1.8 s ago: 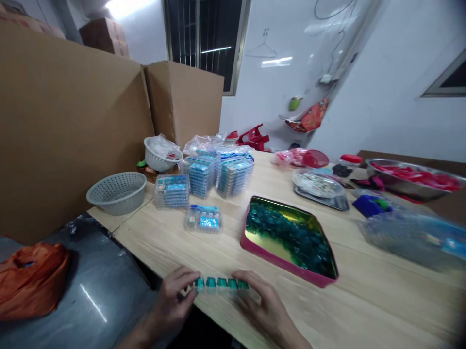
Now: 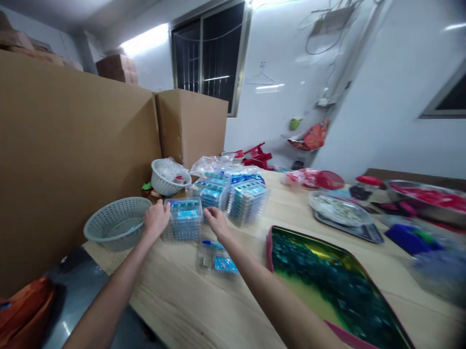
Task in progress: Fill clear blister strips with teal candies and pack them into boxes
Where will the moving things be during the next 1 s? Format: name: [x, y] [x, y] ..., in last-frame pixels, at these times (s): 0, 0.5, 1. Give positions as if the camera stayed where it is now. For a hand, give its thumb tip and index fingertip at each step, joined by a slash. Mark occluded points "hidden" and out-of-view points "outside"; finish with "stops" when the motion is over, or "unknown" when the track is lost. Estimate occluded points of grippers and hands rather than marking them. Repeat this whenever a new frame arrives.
clear blister tray with teal candies: [185, 206] [180, 205] [200, 215]
clear tray with blue pen and card: [184, 212] [179, 211] [200, 221]
left hand: [170, 205]/[166, 206] [160, 207]/[172, 214] [216, 270]/[193, 241]
right hand: [206, 211]/[204, 213] [205, 207]/[196, 204] [280, 317]/[260, 297]

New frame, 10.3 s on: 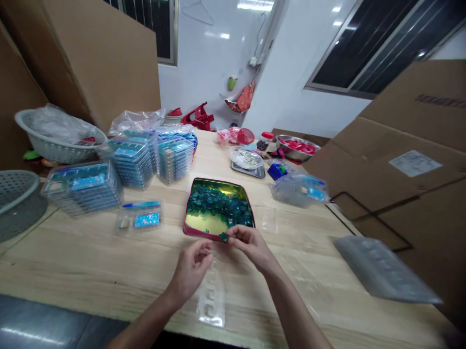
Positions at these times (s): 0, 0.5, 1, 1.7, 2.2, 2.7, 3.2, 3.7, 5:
clear blister tray: [206, 289] [206, 289] [206, 289] [206, 289] [204, 291] [207, 299] [207, 299] [207, 299] [205, 292]
teal candy: [224, 237] [211, 262] [212, 266] [215, 260] [213, 258] hidden hidden hidden [213, 262]
teal candy: hidden hidden hidden hidden hidden [203, 258] [214, 261] [217, 261] [213, 268]
left hand: [214, 256]/[215, 246] [210, 259]/[205, 261] [212, 269]/[210, 267] [213, 258]/[211, 253] [207, 257]/[213, 257] [200, 228]/[213, 241] [211, 246]/[211, 251] [215, 264]/[215, 264] [206, 264]/[211, 267]
right hand: [227, 238]/[226, 237] [205, 265]/[206, 261] [213, 273]/[215, 267] [218, 257]/[222, 252] [222, 257]/[216, 256] [217, 259]/[212, 259] [219, 263]/[218, 261] [221, 268]/[220, 269] [222, 274]/[219, 273]

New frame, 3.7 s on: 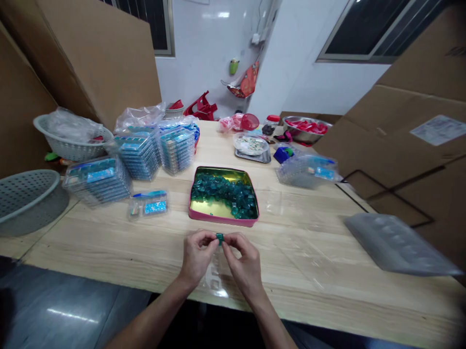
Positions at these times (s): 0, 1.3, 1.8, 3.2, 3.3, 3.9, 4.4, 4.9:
teal candy: [220, 238] [218, 246] hidden hidden hidden [214, 246] stops
teal candy: hidden hidden hidden [222, 242] [221, 245] [217, 257] stops
left hand: [218, 241]/[218, 240] [211, 243]/[216, 245] [210, 243]/[216, 245] [223, 242]/[218, 240] [222, 246]/[218, 243] [215, 258]/[216, 257] [211, 255]/[215, 258] [213, 252]/[214, 257]
right hand: [223, 243]/[223, 243] [226, 251]/[223, 250] [222, 249]/[214, 257] [223, 248]/[223, 243] [222, 250]/[224, 245] [218, 259]/[219, 256] [237, 215]/[230, 214] [238, 206]/[233, 208]

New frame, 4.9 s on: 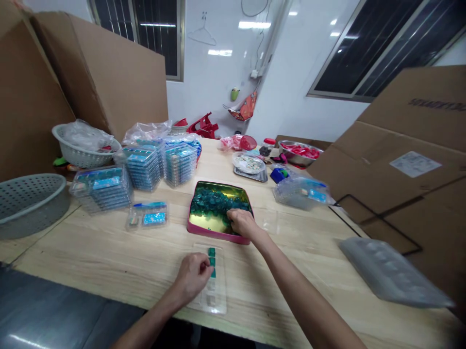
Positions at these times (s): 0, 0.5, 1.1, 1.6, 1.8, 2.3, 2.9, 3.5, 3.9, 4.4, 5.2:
clear blister tray: [208, 279] [208, 279] [207, 281] [208, 274] [207, 276] [205, 275] [207, 276] [207, 278] [198, 303] [156, 242] [153, 209]
teal candy: [212, 252] [212, 252] [212, 252] [212, 252] [212, 252] [212, 252] [212, 252] [212, 252] [207, 275] [172, 239] [165, 208]
teal candy: [212, 262] [212, 262] [212, 262] [212, 262] [212, 262] [212, 262] [212, 262] [212, 262] [205, 284] [166, 239] [160, 209]
teal candy: [213, 272] [213, 272] [213, 272] [213, 272] [213, 272] [213, 272] [213, 272] [213, 272] [200, 296] [155, 241] [152, 209]
teal candy: hidden [230, 221] [216, 263] [211, 283] [211, 283] [211, 283] [211, 283] [211, 283] [195, 310] [146, 242] [146, 210]
teal candy: hidden hidden hidden hidden hidden [221, 221] [212, 298] [211, 301] [172, 273] [131, 244] [135, 209]
left hand: [209, 267]/[210, 272] [208, 263]/[208, 270] [214, 270]/[213, 261] [207, 281]/[210, 286] [208, 280]/[210, 286] [205, 265]/[207, 271] [207, 292]/[210, 296] [207, 300]/[212, 310] [187, 342]/[196, 330] [126, 249]/[133, 241] [132, 212]/[134, 213]
right hand: [236, 222]/[231, 223] [235, 224]/[229, 225] [220, 261]/[225, 259] [218, 286]/[216, 289] [227, 254]/[223, 258] [222, 225]/[220, 226] [214, 292]/[216, 296] [217, 297]/[213, 308] [225, 303]/[212, 290] [177, 238]/[177, 241] [163, 207]/[165, 212]

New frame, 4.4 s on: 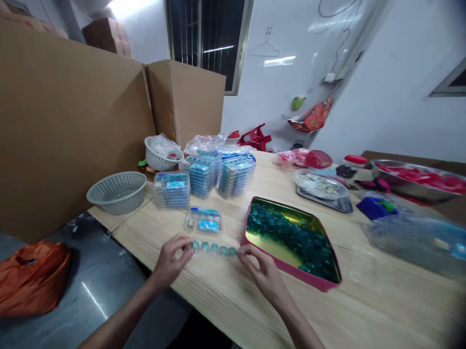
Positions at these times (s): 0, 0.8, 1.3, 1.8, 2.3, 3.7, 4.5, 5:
clear blister tray: [215, 249] [207, 215] [181, 179] [171, 174] stops
clear tray with blue pen and card: [203, 221] [205, 222] [180, 185] [171, 179] stops
clear blister tray: hidden hidden hidden hidden outside [268, 312] stops
teal candy: [232, 252] [219, 217] [197, 180] hidden hidden hidden hidden hidden
teal candy: [224, 250] [212, 216] [189, 179] hidden hidden hidden hidden hidden
teal candy: [215, 248] [205, 214] [181, 179] hidden hidden hidden hidden hidden
teal candy: [205, 246] [199, 214] [174, 179] hidden hidden hidden hidden hidden
teal candy: [196, 244] [193, 212] [165, 178] hidden hidden hidden hidden hidden
teal candy: hidden hidden hidden hidden hidden [278, 256] [276, 293] [273, 296]
left hand: [192, 248]/[197, 243] [190, 213]/[191, 215] [161, 180]/[159, 177] unknown
right hand: [240, 253]/[238, 256] [218, 216]/[219, 221] [196, 175]/[198, 178] [197, 203]/[197, 199] outside [281, 259]/[278, 254] [281, 296]/[281, 298] [278, 299]/[280, 297]

